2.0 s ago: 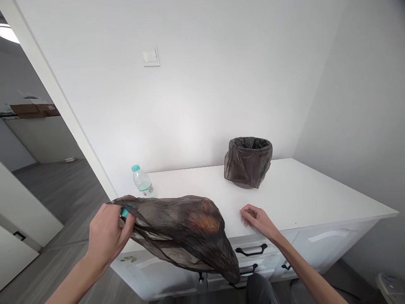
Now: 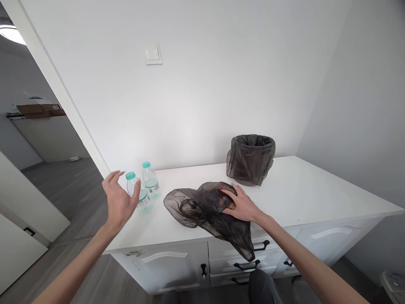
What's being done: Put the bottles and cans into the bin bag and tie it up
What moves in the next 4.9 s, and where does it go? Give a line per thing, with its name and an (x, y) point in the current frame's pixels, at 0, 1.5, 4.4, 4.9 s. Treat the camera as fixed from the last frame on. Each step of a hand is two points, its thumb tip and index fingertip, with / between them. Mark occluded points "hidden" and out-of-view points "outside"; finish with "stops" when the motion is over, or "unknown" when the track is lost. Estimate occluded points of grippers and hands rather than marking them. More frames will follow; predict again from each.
loose black bin bag: (212, 211) (225, 221) (226, 222) (226, 227)
orange soda can: hidden (201, 213) (129, 221) (129, 221)
orange soda can: hidden (232, 194) (231, 202) (209, 203)
left hand: (142, 185)/(128, 173) (206, 221)/(203, 205) (223, 209)/(223, 202) unknown
right hand: (223, 210)/(223, 192) (250, 198)/(251, 205) (255, 193)/(256, 202) (253, 196)/(254, 204)

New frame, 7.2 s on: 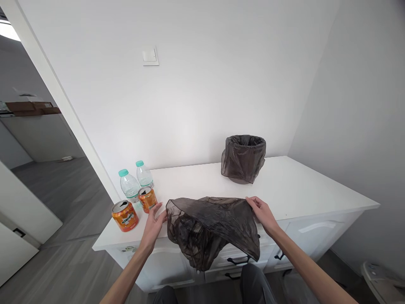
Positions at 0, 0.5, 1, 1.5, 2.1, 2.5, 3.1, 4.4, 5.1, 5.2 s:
loose black bin bag: (213, 228) (211, 251) (199, 231) (203, 248) (199, 250) (219, 207) (216, 216) (216, 200) (209, 207) (212, 208)
left hand: (167, 208)/(163, 203) (183, 213)/(184, 216) (144, 169)/(140, 175) unknown
right hand: (245, 197)/(247, 205) (228, 214)/(223, 204) (239, 204)/(223, 200) (243, 213)/(230, 204) (234, 261)/(226, 247) (246, 202)/(239, 203) (259, 215)/(263, 205) (237, 207)/(233, 194) (253, 227)/(232, 216) (258, 227)/(237, 221)

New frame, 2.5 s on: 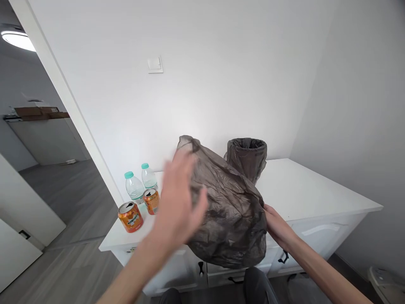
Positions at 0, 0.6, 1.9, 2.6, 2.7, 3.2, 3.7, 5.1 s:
loose black bin bag: (223, 207) (219, 216) (220, 200) (213, 207) (215, 208) (221, 221) (217, 221) (214, 208)
right hand: (249, 202)/(242, 204) (261, 215)/(265, 206) (240, 208)/(236, 195) (256, 227)/(235, 217) (260, 228)/(240, 221) (219, 197)/(218, 185) (216, 210)/(214, 191) (217, 214)/(214, 203)

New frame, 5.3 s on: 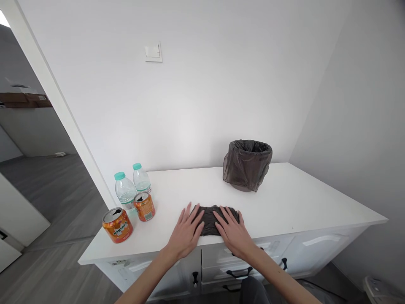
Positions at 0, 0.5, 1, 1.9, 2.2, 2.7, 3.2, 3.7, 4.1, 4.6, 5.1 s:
loose black bin bag: (213, 220) (222, 211) (272, 202) stops
small brown bin with black liner: (247, 165) (247, 165) (247, 165) (242, 164) (223, 166) (207, 183) (207, 188) stops
clear bottle with teal cap: (142, 181) (142, 181) (142, 181) (142, 181) (142, 181) (142, 181) (142, 181) (146, 179) (198, 136) (201, 166) (212, 175)
left hand: (201, 227)/(206, 212) (189, 222)/(187, 210) (191, 221)/(188, 210) (188, 222)/(186, 211) (187, 224)/(186, 212) (185, 222)/(186, 211) (148, 190)/(148, 180) (150, 165)/(149, 161) (199, 106)/(193, 102) (209, 158)/(209, 155) (210, 151)/(208, 154)
right hand: (216, 226)/(213, 212) (213, 225)/(213, 213) (270, 212)/(265, 202) (243, 155)/(246, 152) (229, 162)/(232, 160) (223, 180)/(222, 175) (235, 200)/(233, 203) (235, 204)/(233, 206) stops

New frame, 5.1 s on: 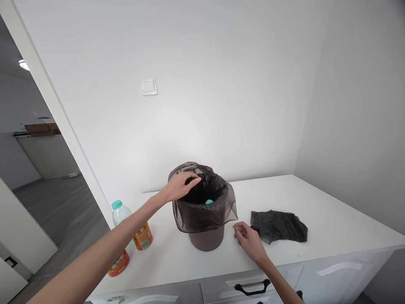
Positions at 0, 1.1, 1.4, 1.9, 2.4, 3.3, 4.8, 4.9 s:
clear bottle with teal cap: (121, 216) (117, 224) (113, 175) (210, 187) (218, 198) stops
orange soda can: (118, 264) (118, 264) (118, 264) (118, 264) (118, 264) (118, 264) (195, 181) (203, 190)
orange soda can: (142, 237) (142, 237) (142, 237) (142, 237) (142, 237) (161, 174) hidden hidden
left hand: (202, 180)/(202, 181) (126, 205)/(121, 208) (122, 174)/(120, 168) (219, 184)/(217, 182) (186, 175)/(185, 160) (163, 180)/(154, 166) (201, 189)/(194, 167) (207, 191)/(200, 169)

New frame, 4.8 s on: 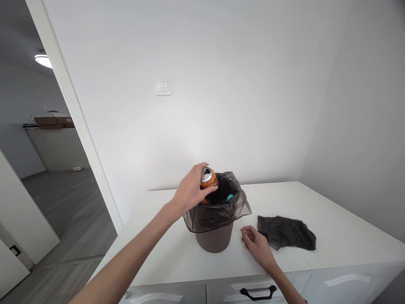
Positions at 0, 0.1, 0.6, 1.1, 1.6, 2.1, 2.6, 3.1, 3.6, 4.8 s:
orange soda can: (209, 180) (215, 189) (216, 195) stops
left hand: (217, 188)/(209, 167) (222, 191)/(214, 169) (166, 231)/(162, 221) (166, 243)/(163, 229) stops

